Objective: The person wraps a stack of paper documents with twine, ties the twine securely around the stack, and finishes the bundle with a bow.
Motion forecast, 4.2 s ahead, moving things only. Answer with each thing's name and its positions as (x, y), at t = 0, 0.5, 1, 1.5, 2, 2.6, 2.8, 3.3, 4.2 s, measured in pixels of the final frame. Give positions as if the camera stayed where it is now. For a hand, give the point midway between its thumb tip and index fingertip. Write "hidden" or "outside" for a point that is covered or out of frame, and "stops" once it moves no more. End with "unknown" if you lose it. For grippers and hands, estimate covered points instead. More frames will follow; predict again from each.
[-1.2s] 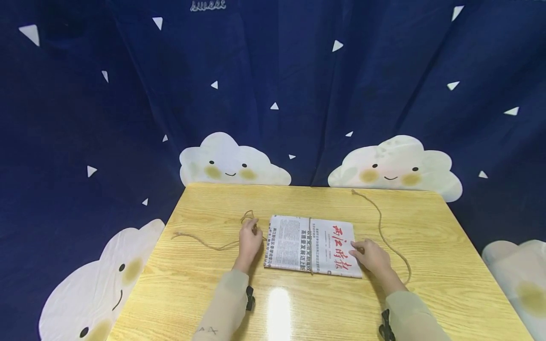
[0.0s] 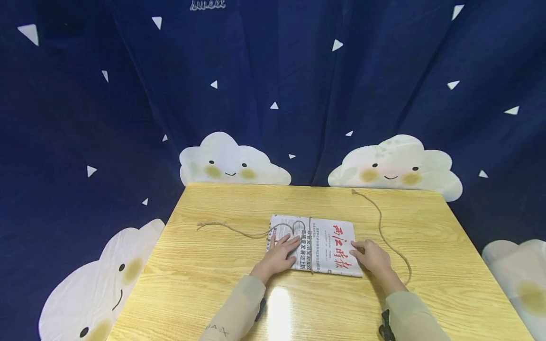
left hand: (300, 249) (285, 242) (284, 244) (280, 247) stops
right hand: (352, 248) (352, 248) (353, 247) (351, 241) (309, 223) (301, 227) (310, 220) (348, 213) (377, 251)

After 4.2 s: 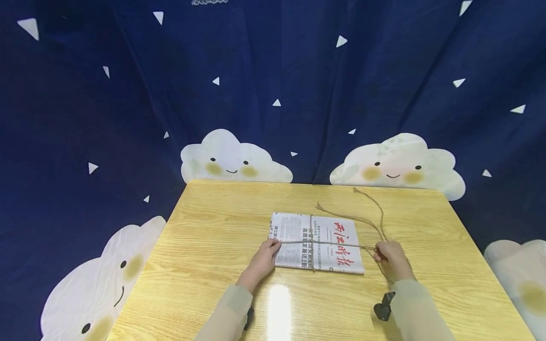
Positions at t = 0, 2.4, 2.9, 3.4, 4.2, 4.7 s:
right hand: (378, 250) (396, 235) unknown

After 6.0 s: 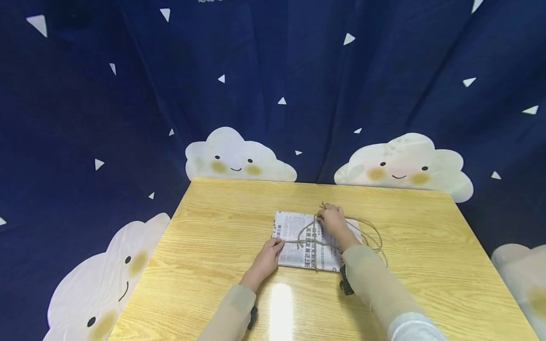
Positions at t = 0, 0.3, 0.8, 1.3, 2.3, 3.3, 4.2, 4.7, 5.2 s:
folded newspaper stack: (318, 242) (318, 242) (318, 242) (318, 242) (318, 242) (318, 241) (314, 232) (310, 227) (310, 227)
left hand: (284, 245) (285, 245) (285, 244) (285, 245) (285, 245) (286, 246) (285, 239) (282, 233) (280, 232)
right hand: (319, 218) (318, 219) (312, 233) (310, 233) (316, 241) (324, 257) (326, 261) (322, 271) (318, 279)

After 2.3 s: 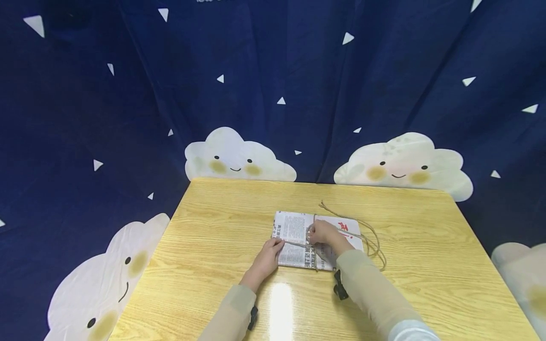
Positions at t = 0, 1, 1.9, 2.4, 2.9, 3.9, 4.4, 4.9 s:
folded newspaper stack: (318, 242) (318, 241) (313, 232) (310, 227) stops
brown twine: (315, 243) (315, 243) (311, 236) stops
left hand: (284, 244) (286, 246) (285, 239) (281, 233) (280, 232) (311, 260) (312, 262) (315, 263)
right hand: (316, 241) (324, 257) (326, 261) (322, 271) (318, 279) (363, 231) (357, 232) (355, 230)

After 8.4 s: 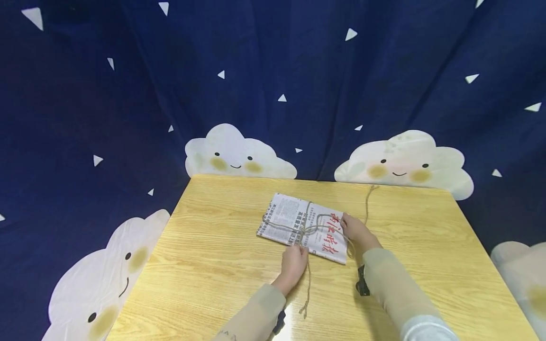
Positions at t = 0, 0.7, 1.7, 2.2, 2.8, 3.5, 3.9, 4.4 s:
left hand: (308, 253) (294, 243) (286, 231) (284, 228) (278, 222) (256, 225) (270, 222) (292, 226)
right hand: (342, 221) (345, 231) (336, 257) (344, 245) (356, 227) (363, 235) (356, 235) (329, 226)

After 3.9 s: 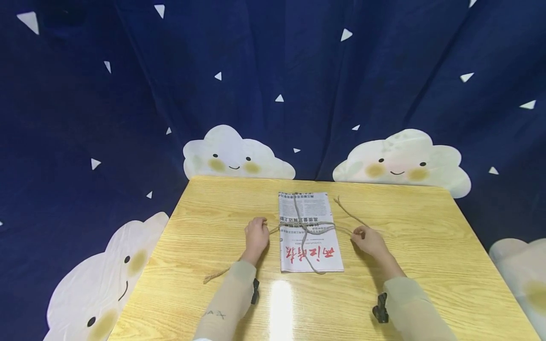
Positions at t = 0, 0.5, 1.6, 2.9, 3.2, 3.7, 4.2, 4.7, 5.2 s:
brown twine: (306, 228) (307, 231) (307, 230) (308, 230) (309, 230) (315, 232) stops
left hand: (269, 222) (291, 226) (282, 233) (288, 231) (289, 229) (295, 230) (296, 231) (291, 231) (286, 232)
right hand: (355, 234) (328, 226) (334, 229) (339, 227) (335, 227) (341, 233) (346, 234) (347, 237) (348, 238)

